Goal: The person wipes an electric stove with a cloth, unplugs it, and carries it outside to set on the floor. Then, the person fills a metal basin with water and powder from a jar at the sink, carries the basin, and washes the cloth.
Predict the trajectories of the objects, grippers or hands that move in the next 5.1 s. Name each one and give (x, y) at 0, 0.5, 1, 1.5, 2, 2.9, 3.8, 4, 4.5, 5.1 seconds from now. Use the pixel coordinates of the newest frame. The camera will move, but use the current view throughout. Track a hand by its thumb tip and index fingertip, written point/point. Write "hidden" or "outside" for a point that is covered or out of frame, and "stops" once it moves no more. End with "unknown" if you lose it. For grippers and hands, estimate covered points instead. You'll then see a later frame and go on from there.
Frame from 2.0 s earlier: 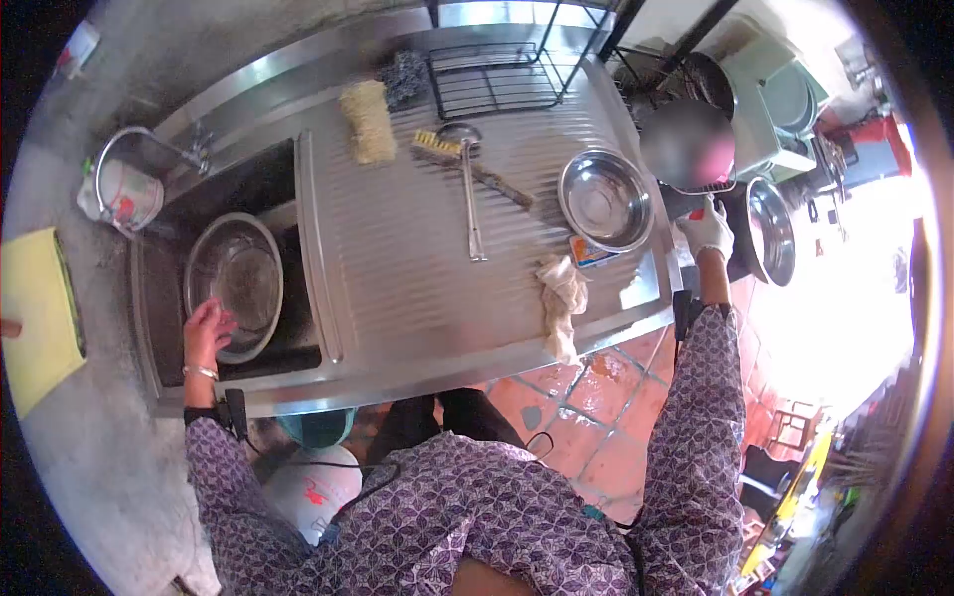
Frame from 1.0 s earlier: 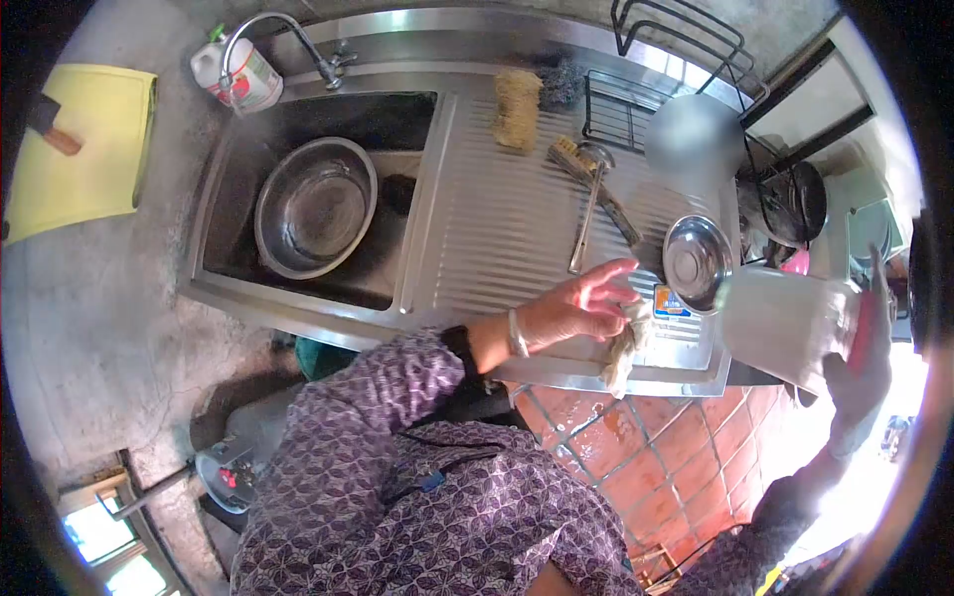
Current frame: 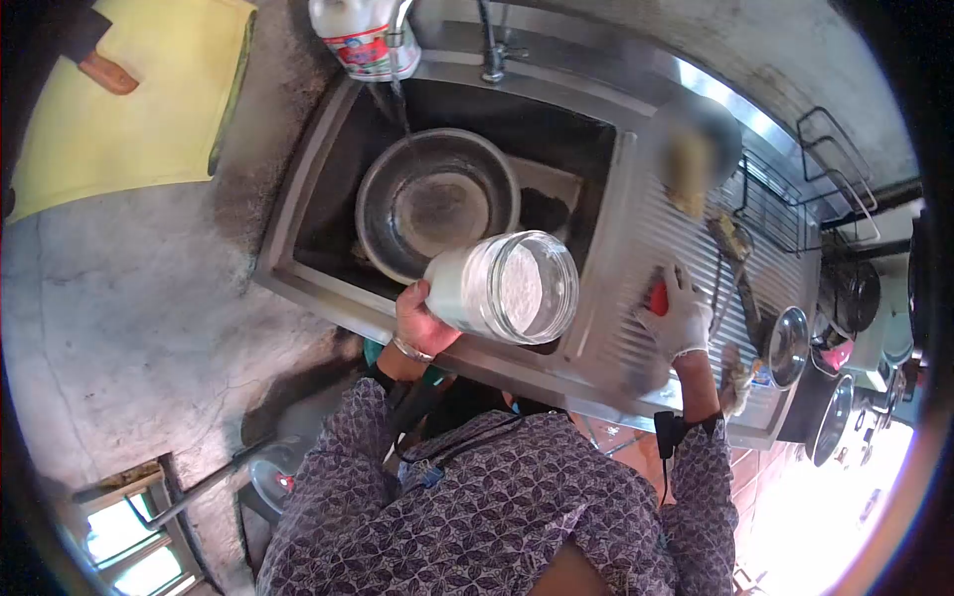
glass jar of white powder: (498, 289) (385, 261) (341, 275) (327, 275) (336, 267) (366, 194) (358, 220) (351, 215) (357, 226) (333, 220)
left hand: (410, 276)/(465, 253) (316, 266)/(354, 245) (287, 294)/(319, 273) (271, 298)/(311, 270) (277, 292)/(313, 270) (319, 214)/(345, 198) (304, 228)/(332, 227) (298, 225)/(326, 223) (302, 233)/(325, 238) (296, 238)/(341, 218)
right hand: (650, 310)/(676, 260) (402, 281)/(425, 211) (346, 252)/(351, 210) (425, 149)/(419, 146) (397, 132)/(396, 129) (406, 163)/(405, 149) (387, 223)/(392, 207) (383, 215)/(387, 206) (396, 216)/(385, 213) (372, 174)/(372, 161)

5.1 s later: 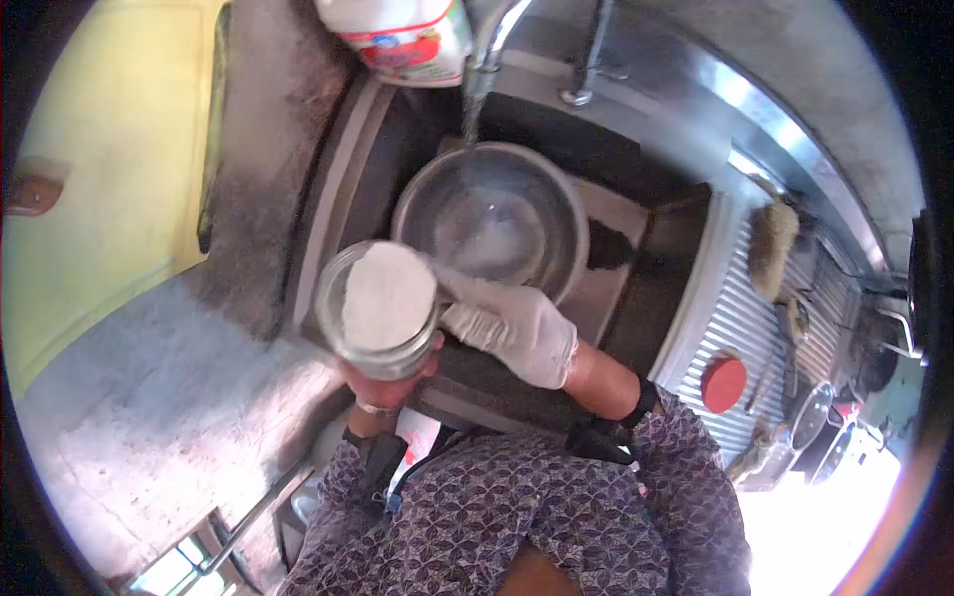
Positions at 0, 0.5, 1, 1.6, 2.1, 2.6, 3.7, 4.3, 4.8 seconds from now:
glass jar of white powder: (379, 308) (478, 319) (596, 365) (682, 391) (696, 403) (732, 419) (781, 483) (813, 463) hidden
red jar lid: (723, 383) (723, 382) (722, 456) (786, 456) (805, 481) (815, 482) (815, 513) hidden hidden
left hand: (335, 339)/(387, 300) (433, 330)/(505, 316) (559, 372)/(602, 357) (688, 410)/(703, 373) (732, 416)/(741, 393) (758, 427)/(760, 403) (780, 502)/(805, 450) (714, 403)/(714, 377) (446, 180)/(449, 184)
right hand: (449, 313)/(438, 266) (705, 374)/(744, 336) (682, 460)/(750, 396) (750, 467)/(804, 411) (770, 496)/(830, 445) (786, 496)/(840, 448) (809, 513)/(831, 484) (834, 459)/(840, 456) (819, 429)/(822, 426)

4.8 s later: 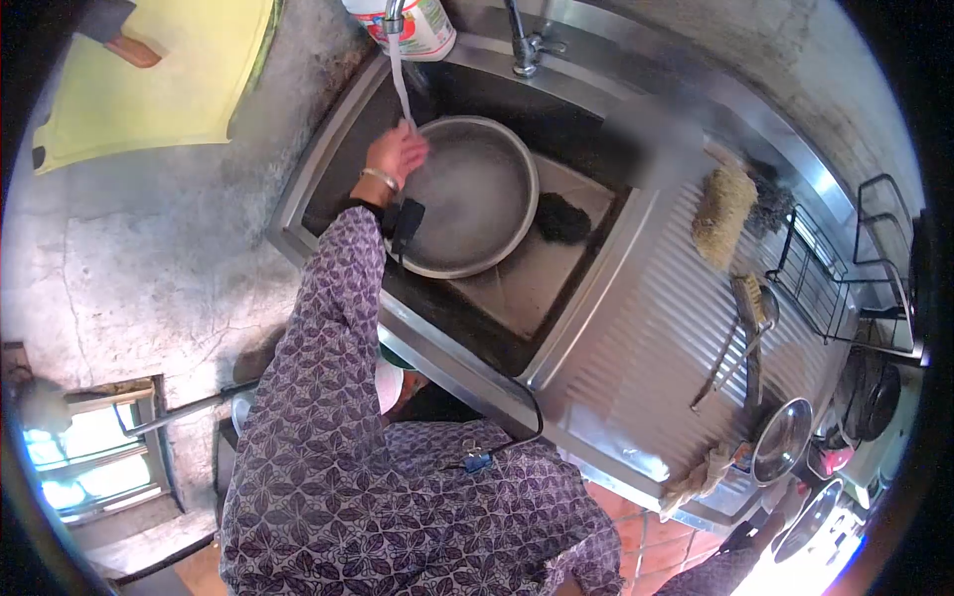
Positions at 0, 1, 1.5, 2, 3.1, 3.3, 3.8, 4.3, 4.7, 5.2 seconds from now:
large metal basin: (459, 197) (458, 199) (442, 187) (437, 178) (674, 464) outside outside outside outside (805, 572)
left hand: (405, 119)/(413, 129) (452, 238)/(458, 222) (399, 195)/(398, 185) (387, 178)/(382, 159) (503, 254)/(535, 217) (713, 464)/(748, 436) (757, 582)/(766, 576) outside/(759, 592) (784, 581)/(789, 575) (821, 537)/(826, 528)
right hand: (798, 479)/(802, 478) (653, 174)/(662, 162) (533, 63)/(535, 50) (539, 172)/(559, 167) (715, 464)/(745, 442) (728, 584)/(753, 572) outside outside outside (787, 591)/(790, 589)

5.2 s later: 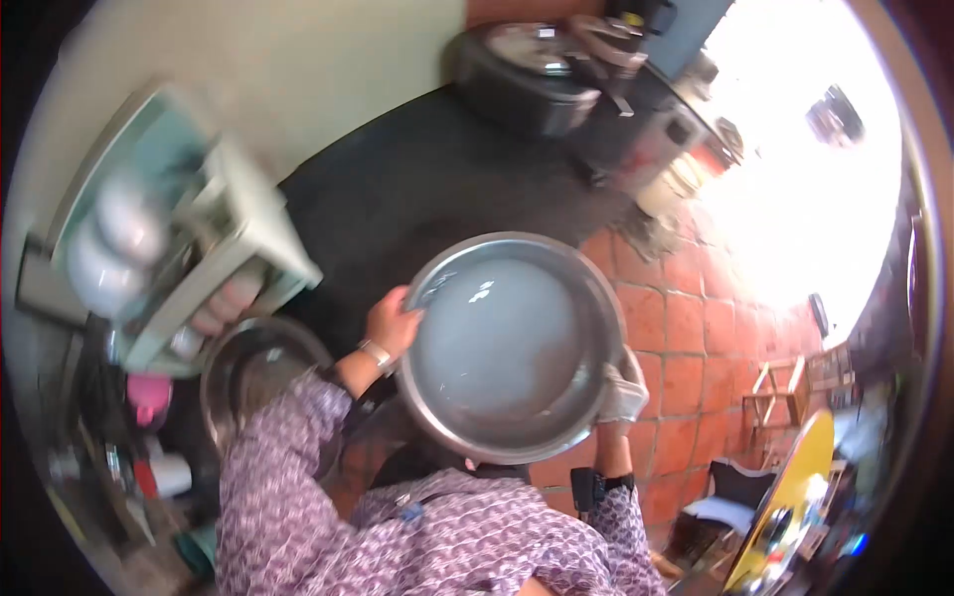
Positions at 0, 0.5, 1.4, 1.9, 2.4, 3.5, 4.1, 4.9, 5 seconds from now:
large metal basin: (511, 347) (561, 274) (555, 230) (583, 241) (695, 267) (807, 229) (810, 176) (792, 130) (793, 128)
left hand: (419, 307)/(412, 288) (400, 265)/(396, 255) (427, 280)/(419, 277) (477, 320)/(468, 295) (630, 316)/(614, 291) (777, 223)/(774, 215) (786, 183)/(780, 175) (749, 141)/(744, 142) (746, 134)/(738, 137)
right hand: (607, 363)/(618, 343) (599, 271)/(607, 254) (589, 251)/(586, 239) (610, 269)/(603, 263) (712, 305)/(704, 300) (803, 274)/(802, 275) (809, 215)/(808, 213) (769, 147)/(766, 147) (768, 139)/(766, 141)

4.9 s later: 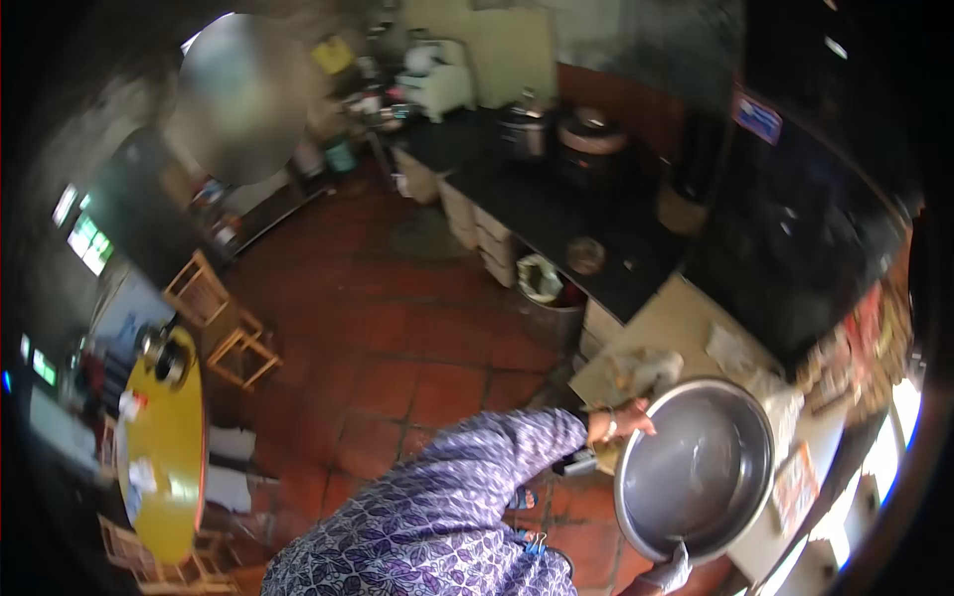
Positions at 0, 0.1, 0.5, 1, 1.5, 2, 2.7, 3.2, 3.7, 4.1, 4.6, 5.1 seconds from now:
large metal basin: (695, 471) (698, 463) (707, 439) (721, 417) (753, 446) (720, 422) (634, 435) stops
white and tan rag: (638, 371) (638, 371) (647, 368) (643, 368) (647, 352) (653, 350) (520, 377) (340, 467) (175, 459) (164, 459) stops
left hand: (653, 426)/(648, 417) (663, 410)/(655, 406) (626, 378)/(626, 364) (643, 381)/(638, 375) (640, 366)/(641, 362) (639, 348)/(641, 346) (493, 383)/(496, 378) (310, 473)/(313, 470) (175, 467)/(176, 465) (240, 445)/(242, 441) (285, 397)/(286, 394) (300, 374)/(302, 374)
right hand: (681, 546)/(682, 542) (700, 533)/(694, 532) (725, 503)/(729, 499) (734, 501)/(730, 496) (735, 505)/(730, 503) (729, 510)/(727, 508) (700, 469)/(698, 459) (583, 474)/(575, 474) (518, 504)/(512, 508) (471, 504)/(470, 504) (528, 481)/(525, 483) (534, 412)/(528, 417)

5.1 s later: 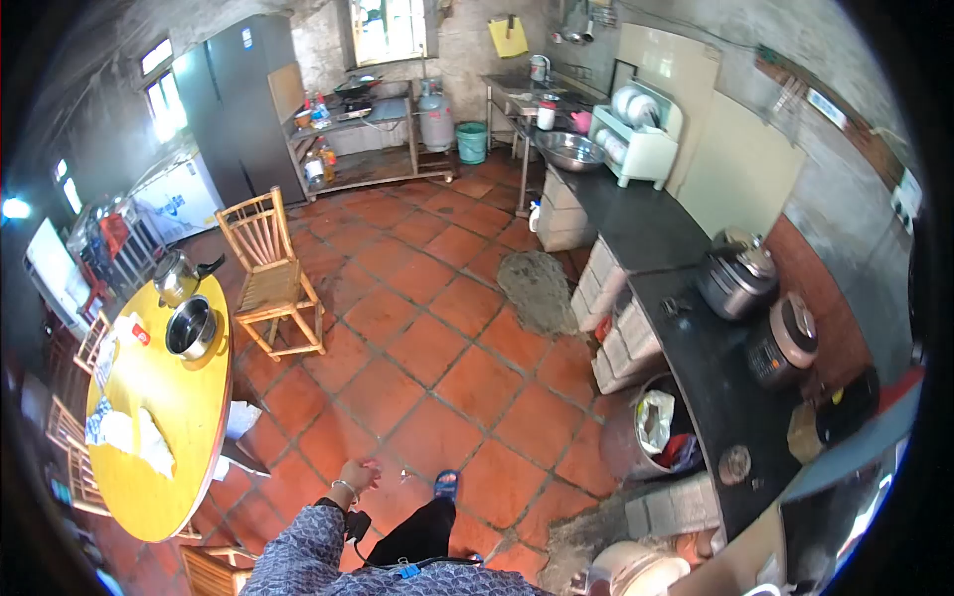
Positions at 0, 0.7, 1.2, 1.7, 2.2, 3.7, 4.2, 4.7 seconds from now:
twisted off-white cloth: hidden (521, 96) (521, 96) (521, 96) (521, 96) (521, 77) (518, 81) (527, 71)
left hand: (378, 466)/(378, 461) (428, 260)/(426, 260) (462, 168)/(462, 169) (482, 134)/(483, 135) (505, 101)/(506, 102) (517, 77)/(520, 76) (515, 77)/(519, 78) (526, 69)/(528, 69)
right hand: (592, 560)/(584, 561) (568, 409)/(559, 414) (563, 304)/(559, 306) (596, 255)/(593, 262) (617, 139)/(622, 146) (535, 95)/(537, 98) (527, 78)/(527, 81) (555, 81)/(557, 84)

